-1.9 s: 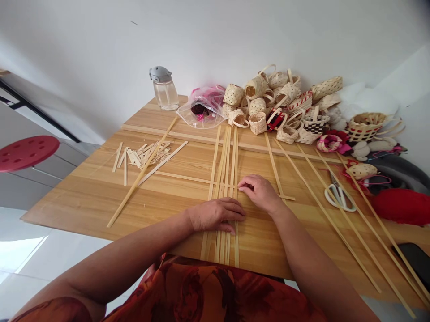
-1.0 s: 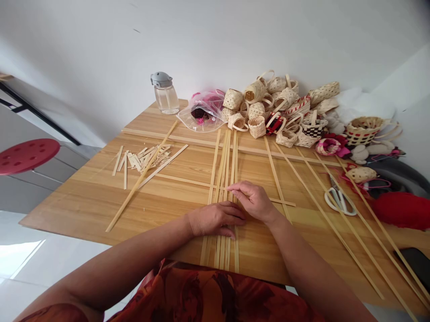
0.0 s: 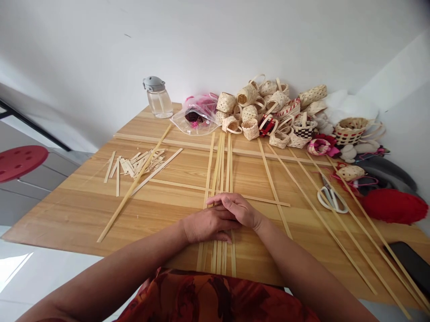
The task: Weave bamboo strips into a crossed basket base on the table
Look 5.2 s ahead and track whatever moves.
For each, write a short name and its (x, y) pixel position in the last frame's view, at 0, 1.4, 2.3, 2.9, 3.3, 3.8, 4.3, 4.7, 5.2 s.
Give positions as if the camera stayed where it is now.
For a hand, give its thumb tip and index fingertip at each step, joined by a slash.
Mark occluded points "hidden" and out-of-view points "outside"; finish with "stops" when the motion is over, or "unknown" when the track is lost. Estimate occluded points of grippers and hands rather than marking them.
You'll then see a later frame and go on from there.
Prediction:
long bamboo strip: (273, 186) (273, 186) (275, 199) (302, 195) (310, 204) (319, 215) (298, 215) (292, 211) (293, 211)
right hand: (223, 199)/(207, 204) (202, 192)/(196, 188) (255, 169)/(257, 165) (288, 175)/(285, 170) (273, 183)/(269, 181) (273, 183)/(269, 181) (262, 187)/(260, 182) stops

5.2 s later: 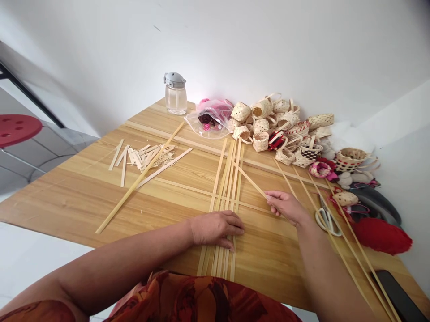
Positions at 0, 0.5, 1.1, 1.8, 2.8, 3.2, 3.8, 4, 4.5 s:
long bamboo strip: (299, 228) (293, 223) (282, 218) (279, 216) (282, 213) (280, 209) (268, 195) (261, 193) (252, 186)
right hand: (266, 199)/(262, 194) (262, 194)/(259, 191) (230, 175)/(225, 175) (227, 177)/(225, 172) (249, 180)/(245, 175) (248, 178)/(244, 174) (243, 175)/(237, 171) (241, 177)/(238, 170) (255, 189)/(252, 189)

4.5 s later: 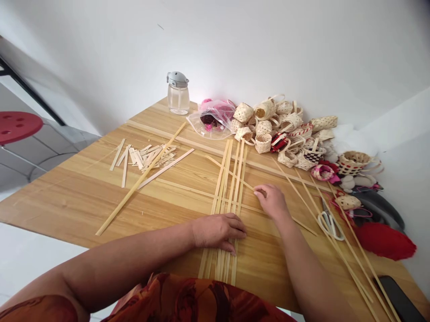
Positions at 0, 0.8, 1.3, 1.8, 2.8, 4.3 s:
long bamboo strip: (255, 189) (241, 185) (239, 186) (232, 184) (227, 187) (229, 197)
left hand: (240, 258)/(250, 241) (240, 257)/(248, 240) (239, 258)/(248, 240) (239, 259)/(249, 242) (238, 258)/(251, 241) (221, 199)/(224, 191)
right hand: (257, 191)/(254, 191) (249, 188)/(244, 186) (254, 190)/(252, 188) (251, 188)/(247, 185) (228, 191)/(219, 187) (232, 204)/(233, 195)

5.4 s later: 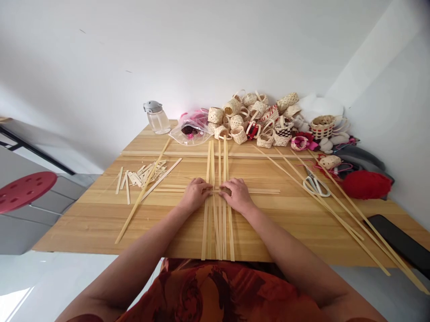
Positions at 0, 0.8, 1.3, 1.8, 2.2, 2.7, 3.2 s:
left hand: (211, 192)/(212, 187) (218, 181)/(211, 176) (222, 180)/(215, 174) (220, 183)/(217, 172) (221, 183)/(215, 174) (218, 182)/(215, 174) (216, 179)/(213, 175)
right hand: (219, 193)/(220, 189) (223, 175)/(227, 172) (222, 176)/(228, 174) (223, 176)/(226, 174) stops

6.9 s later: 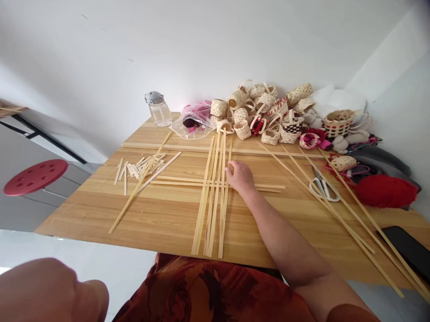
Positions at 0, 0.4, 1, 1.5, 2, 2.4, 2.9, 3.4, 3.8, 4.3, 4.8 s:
long bamboo strip: (218, 182) (218, 182) (218, 182) (218, 182) (214, 186) stops
right hand: (227, 168)/(227, 165) (226, 170)/(225, 166) (220, 174)/(219, 169) (215, 178)/(215, 169) (215, 180)/(217, 167) (217, 193)/(219, 174) (215, 192)/(216, 175) stops

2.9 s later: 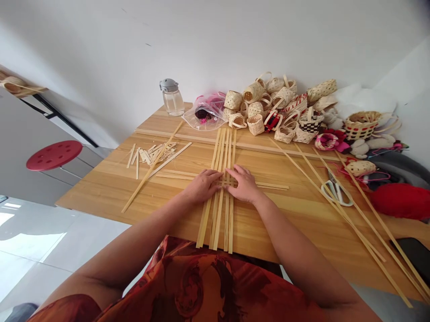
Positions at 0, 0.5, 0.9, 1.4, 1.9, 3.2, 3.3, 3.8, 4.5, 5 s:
left hand: (220, 185)/(224, 174) (220, 187)/(222, 173) (219, 186)/(221, 174) (220, 186)/(220, 172) (216, 182)/(220, 174) (215, 182)/(220, 175) (215, 182)/(220, 174) (215, 182)/(220, 174) (211, 179)/(216, 177) (211, 180)/(216, 177)

